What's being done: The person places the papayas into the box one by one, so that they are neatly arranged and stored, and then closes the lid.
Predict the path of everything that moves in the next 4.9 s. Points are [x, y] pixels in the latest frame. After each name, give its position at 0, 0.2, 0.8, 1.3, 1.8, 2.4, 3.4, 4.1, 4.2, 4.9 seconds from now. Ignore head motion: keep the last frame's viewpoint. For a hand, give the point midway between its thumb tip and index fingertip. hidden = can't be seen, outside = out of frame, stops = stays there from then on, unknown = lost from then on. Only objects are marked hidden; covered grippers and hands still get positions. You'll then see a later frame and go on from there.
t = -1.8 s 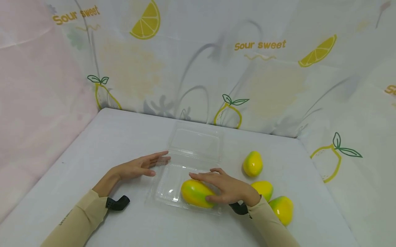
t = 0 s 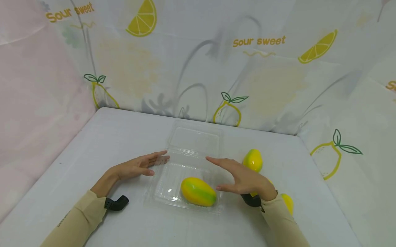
right hand: [208, 174] [210, 173] [224, 164] [235, 158] [242, 155] [249, 152] [256, 150] [252, 153] [253, 153] [265, 159]

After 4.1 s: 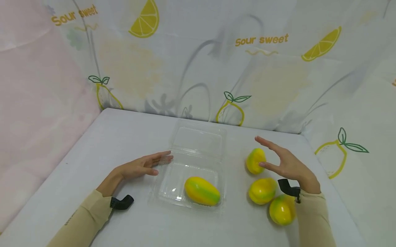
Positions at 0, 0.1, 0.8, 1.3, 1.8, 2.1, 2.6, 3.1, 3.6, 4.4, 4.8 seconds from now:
right hand: [255, 152] [256, 152] [268, 159] [267, 159] [267, 159] [266, 159] [266, 160] [263, 161] [258, 163] [253, 165] [254, 163]

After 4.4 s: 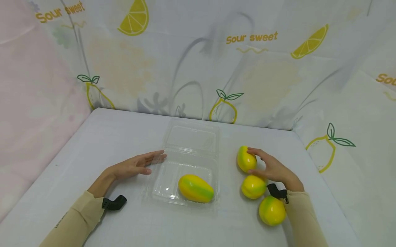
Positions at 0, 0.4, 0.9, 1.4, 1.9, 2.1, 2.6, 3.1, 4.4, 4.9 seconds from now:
yellow-green papaya: [247, 159] [247, 161] [248, 161] [248, 161] [247, 161] [247, 161] [251, 157] [254, 154] [247, 154] [241, 155]
right hand: [246, 162] [246, 160] [246, 161] [246, 161] [245, 160] [246, 160] [250, 156] [253, 153] [247, 153] [241, 154]

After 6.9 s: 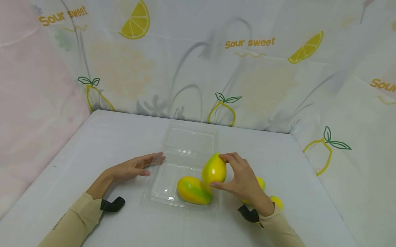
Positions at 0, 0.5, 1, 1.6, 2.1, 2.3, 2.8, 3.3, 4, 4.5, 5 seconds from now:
yellow-green papaya: [214, 172] [209, 174] [207, 175] [207, 170] [205, 174] [204, 174] [204, 174] [203, 175] [199, 181] [195, 175] [192, 175]
right hand: [211, 171] [206, 174] [204, 174] [205, 170] [201, 173] [201, 174] [199, 175] stops

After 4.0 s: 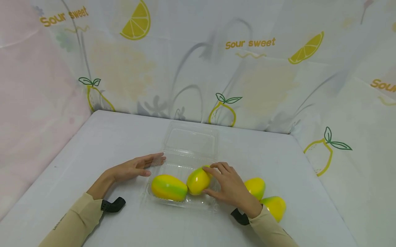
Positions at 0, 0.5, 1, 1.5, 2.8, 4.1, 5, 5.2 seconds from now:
yellow-green papaya: [199, 181] [195, 175] [192, 175] [181, 171] [178, 169] stops
right hand: [199, 180] [201, 178] [198, 178] [190, 183] [190, 183] [228, 159] [250, 155] [256, 159]

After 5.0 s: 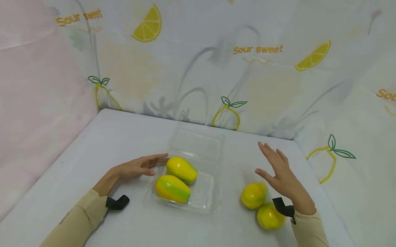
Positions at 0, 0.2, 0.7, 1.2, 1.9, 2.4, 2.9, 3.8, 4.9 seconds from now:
right hand: [254, 159] [260, 162] [264, 167] [259, 176] [254, 185] [255, 188] [254, 187] [251, 186] [249, 186]

